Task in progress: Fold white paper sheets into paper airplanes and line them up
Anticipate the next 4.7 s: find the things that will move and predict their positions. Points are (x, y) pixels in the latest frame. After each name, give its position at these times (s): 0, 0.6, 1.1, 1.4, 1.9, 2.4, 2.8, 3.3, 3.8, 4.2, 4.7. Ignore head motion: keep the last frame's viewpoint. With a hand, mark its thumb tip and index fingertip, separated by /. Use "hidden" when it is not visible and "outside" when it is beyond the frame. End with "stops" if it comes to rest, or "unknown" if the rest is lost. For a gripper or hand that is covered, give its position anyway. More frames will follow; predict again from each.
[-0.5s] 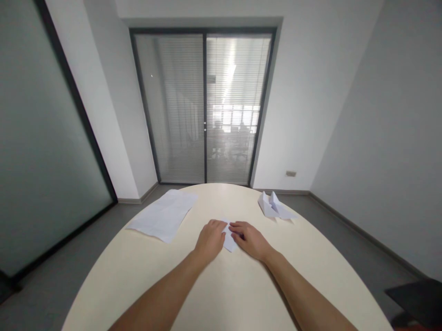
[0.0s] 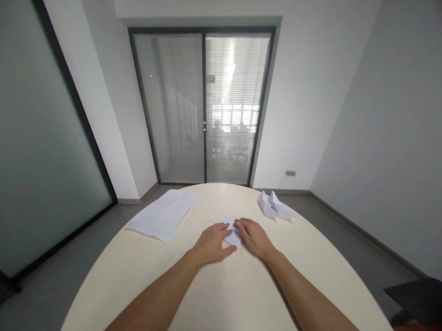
left hand: (235, 248)/(234, 232) (234, 240)/(234, 233) (227, 235)/(233, 230) (220, 233)/(230, 227) (219, 227)/(221, 225) (218, 229)/(220, 227) (218, 230)/(219, 224) (218, 235)/(229, 227) (223, 233)/(229, 227) (222, 234)/(229, 228) (224, 232)/(228, 225)
right hand: (237, 224)/(230, 225) (235, 232)/(229, 227) (231, 232)/(225, 229) (231, 238)/(224, 228) (238, 227)/(234, 227) (240, 228)/(236, 218) (239, 230)/(231, 225) (236, 233)/(230, 226) (238, 230)/(234, 223) (240, 225)/(234, 219) (242, 231)/(233, 223)

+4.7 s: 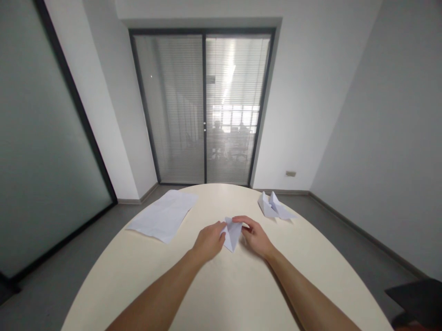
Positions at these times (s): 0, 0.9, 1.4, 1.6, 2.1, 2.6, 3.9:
folded white paper boat: (232, 233) (232, 221) (231, 221) (229, 224) (230, 228) (232, 234) (230, 231)
left hand: (224, 232)/(229, 225) (222, 227)/(223, 219) (218, 220)/(219, 218) (215, 222)/(217, 219) (214, 223)/(218, 224) (221, 232)/(232, 228) (227, 234)/(228, 230)
right hand: (243, 231)/(233, 223) (243, 218)/(241, 218) (244, 218)/(242, 218) (242, 221)/(241, 221) (244, 226)/(239, 224) (245, 229)/(236, 225) (232, 236)/(229, 225)

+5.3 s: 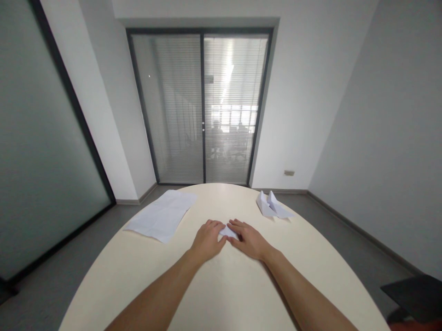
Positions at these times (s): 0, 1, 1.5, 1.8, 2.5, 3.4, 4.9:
folded white paper boat: (227, 232) (230, 230) (231, 230) (231, 229) (227, 237) (228, 239) (230, 223)
left hand: (225, 236)/(227, 228) (223, 234)/(229, 226) (223, 234)/(229, 225) (224, 233)/(228, 226) (228, 228)/(230, 233) (225, 229)/(228, 219) (223, 226)/(225, 224)
right hand: (229, 238)/(226, 225) (234, 237)/(229, 220) (233, 236)/(231, 221) (233, 234)/(232, 224) (231, 232)/(227, 231) (231, 231)/(220, 223) (233, 227)/(231, 220)

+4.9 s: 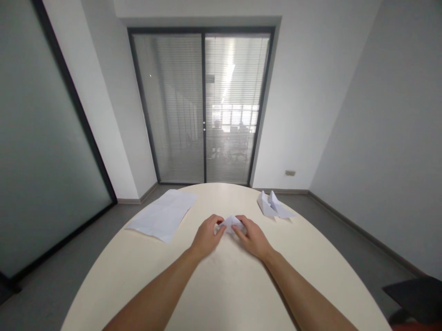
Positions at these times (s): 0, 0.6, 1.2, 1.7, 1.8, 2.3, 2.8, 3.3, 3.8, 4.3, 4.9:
folded white paper boat: (231, 223) (230, 230) (228, 228) (228, 232) stops
left hand: (224, 226)/(226, 224) (225, 235)/(231, 234) (226, 236)/(229, 238) (222, 233)/(227, 232) (223, 234)/(227, 229) (226, 237)/(230, 226) (229, 240)/(230, 226) (223, 233)/(227, 226) (219, 231)/(223, 227) (221, 226)/(223, 222) (221, 222)/(223, 224)
right hand: (234, 227)/(232, 221) (230, 235)/(228, 231) (229, 237)/(226, 238) (231, 235)/(226, 234) (231, 236)/(226, 230) (229, 240)/(225, 224) (233, 235)/(227, 222) (234, 231)/(232, 225) (234, 232)/(235, 226) (233, 237)/(230, 219) (233, 231)/(228, 221)

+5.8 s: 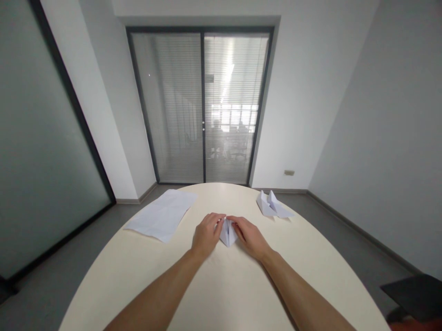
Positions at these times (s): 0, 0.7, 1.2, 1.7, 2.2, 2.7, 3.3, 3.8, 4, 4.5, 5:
folded white paper boat: (228, 233) (229, 226) (227, 221) (232, 223) (226, 220) (226, 220) (224, 218) (224, 216) (226, 212) (242, 207) (251, 207)
left hand: (222, 220)/(226, 217) (215, 218)/(216, 217) (209, 213)/(209, 212) (217, 218)/(220, 216) (221, 222)/(217, 208) (220, 219)/(216, 211) (214, 215)/(207, 204) (215, 219)/(208, 205) (216, 223)/(214, 211) (217, 227)/(218, 218) (217, 228)/(218, 218)
right hand: (234, 226)/(226, 219) (244, 216)/(243, 216) (244, 221)/(239, 215) (232, 229)/(233, 212) (235, 224)/(231, 223) (235, 223)/(232, 218) (237, 225)/(235, 214) (238, 227)/(236, 218) (241, 224)/(237, 223) (251, 221)/(247, 214) (256, 218)/(254, 211)

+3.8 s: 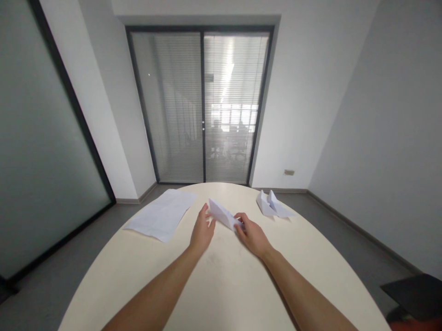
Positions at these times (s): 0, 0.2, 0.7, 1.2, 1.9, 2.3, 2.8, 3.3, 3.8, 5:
folded white paper boat: (224, 215) (226, 211) (242, 206) (250, 206) (251, 204) (249, 206) (249, 206) stops
flat white paper sheet: (161, 213) (161, 213) (161, 213) (161, 213) (161, 213) (161, 213) (161, 213) (161, 213) (161, 213) (178, 216)
left hand: (214, 218)/(207, 204) (216, 222)/(213, 210) (217, 226)/(218, 217) (216, 227)/(218, 218) (216, 228)/(217, 218) (215, 228)/(217, 218) (215, 228)/(217, 219) (215, 228)/(217, 219) (215, 228)/(216, 219) (208, 227)/(203, 223)
right hand: (238, 226)/(235, 218) (241, 223)/(236, 222) (251, 221)/(246, 213) (256, 218)/(253, 211) (260, 216)/(258, 207) (260, 216)/(259, 210) (262, 216)/(262, 214) (261, 219)/(257, 213) (263, 214)/(263, 213) (244, 221)/(243, 220)

